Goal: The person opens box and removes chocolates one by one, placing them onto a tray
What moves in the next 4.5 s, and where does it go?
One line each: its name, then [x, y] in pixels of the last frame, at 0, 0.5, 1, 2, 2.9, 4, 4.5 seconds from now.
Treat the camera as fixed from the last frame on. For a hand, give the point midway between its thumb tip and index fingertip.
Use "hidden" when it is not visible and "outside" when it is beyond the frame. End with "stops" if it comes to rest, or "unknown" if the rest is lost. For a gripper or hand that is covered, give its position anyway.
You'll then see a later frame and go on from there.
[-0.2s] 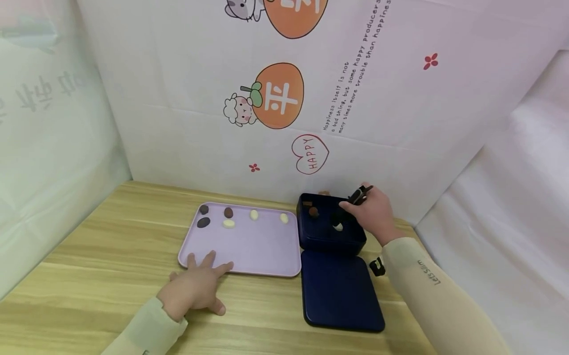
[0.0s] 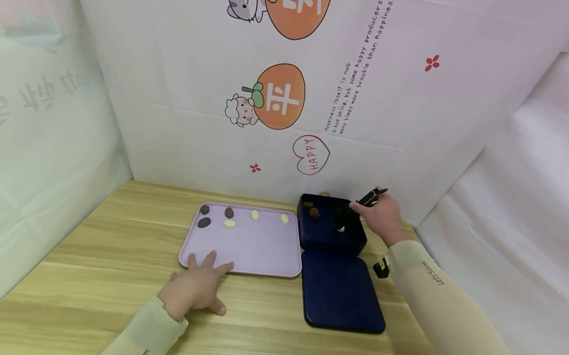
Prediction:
black and steel tongs: [360, 205] [358, 206] [366, 208] [360, 197] [285, 214] [278, 213] [291, 204]
white oval chocolate: [341, 229] [338, 229] [338, 225] [315, 197] hidden hidden [255, 225]
right hand: [364, 200] [363, 204] [379, 200] [381, 190] [290, 213] [280, 213] [300, 200]

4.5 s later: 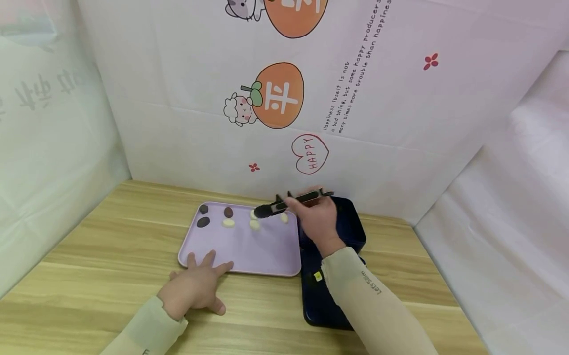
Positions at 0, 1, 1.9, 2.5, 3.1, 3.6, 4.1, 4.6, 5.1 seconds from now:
black and steel tongs: [290, 203] [342, 196] [339, 202] [353, 198] [363, 201] [370, 199] [336, 193] [303, 204] [300, 207]
right hand: [299, 199] [349, 192] [340, 207] [352, 200] [369, 197] [381, 190] [348, 184] [309, 202] [303, 203]

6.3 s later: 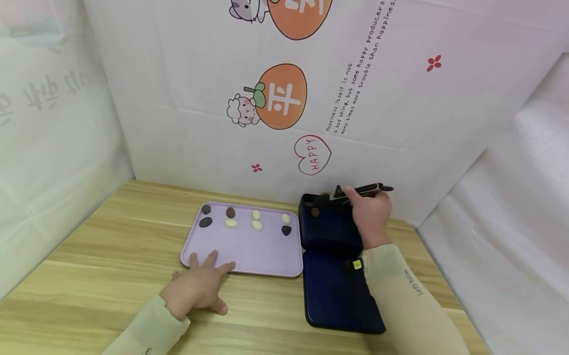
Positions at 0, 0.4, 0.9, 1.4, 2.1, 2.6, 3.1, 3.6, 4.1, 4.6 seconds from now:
black and steel tongs: [347, 194] [373, 200] [363, 196] [362, 193] [354, 201] [340, 199] [351, 198] [357, 203] [365, 205] [351, 192]
right hand: [358, 190] [386, 191] [372, 190] [366, 190] [359, 196] [340, 205] [351, 200] [361, 202] [375, 195] [367, 182]

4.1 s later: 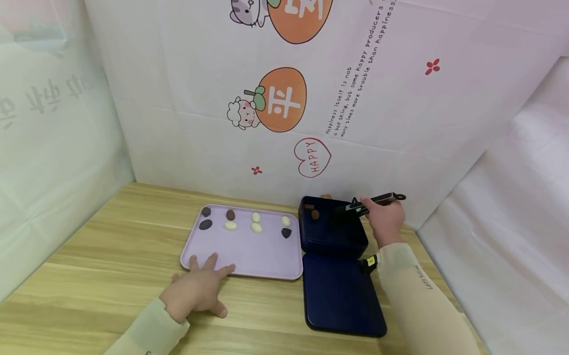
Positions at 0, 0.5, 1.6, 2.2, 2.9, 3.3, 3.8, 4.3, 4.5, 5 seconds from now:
black and steel tongs: [365, 207] [351, 194] [232, 214] [226, 216] [240, 206] [309, 183] [351, 193] [345, 200] [344, 201] [350, 196]
right hand: [375, 197] [366, 184] [239, 213] [231, 216] [249, 203] [319, 176] [362, 184] [357, 192] [356, 191] [349, 199]

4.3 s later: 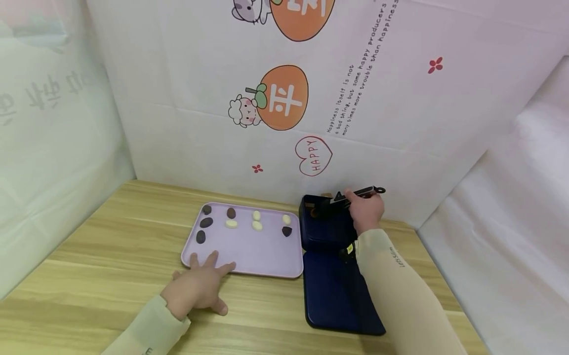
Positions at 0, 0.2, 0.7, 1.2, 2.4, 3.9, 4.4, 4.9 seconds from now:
black and steel tongs: [346, 199] [345, 200] [351, 195] [338, 200] [357, 204] [341, 194] [283, 204] [253, 216]
right hand: [358, 191] [358, 190] [350, 198] [337, 207] [361, 199] [355, 183] [288, 198] [258, 213]

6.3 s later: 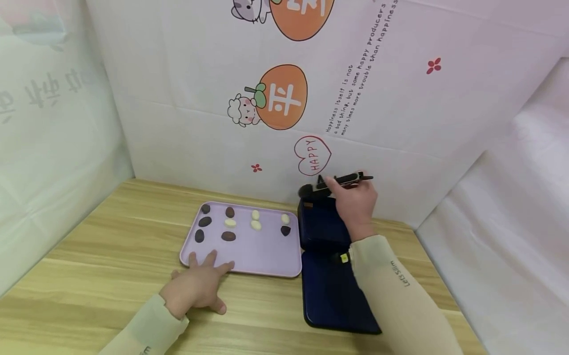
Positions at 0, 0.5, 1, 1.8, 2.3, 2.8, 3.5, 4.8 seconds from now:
black and steel tongs: [333, 184] [330, 188] [325, 189] [346, 198] [347, 199] [344, 204] [365, 204] [294, 211]
brown rectangular chocolate: [308, 205] [308, 205] [308, 205] [308, 205] [308, 205] [330, 229] hidden hidden
right hand: [338, 182] [334, 187] [328, 188] [352, 193] [353, 196] [351, 200] [377, 195] [303, 203]

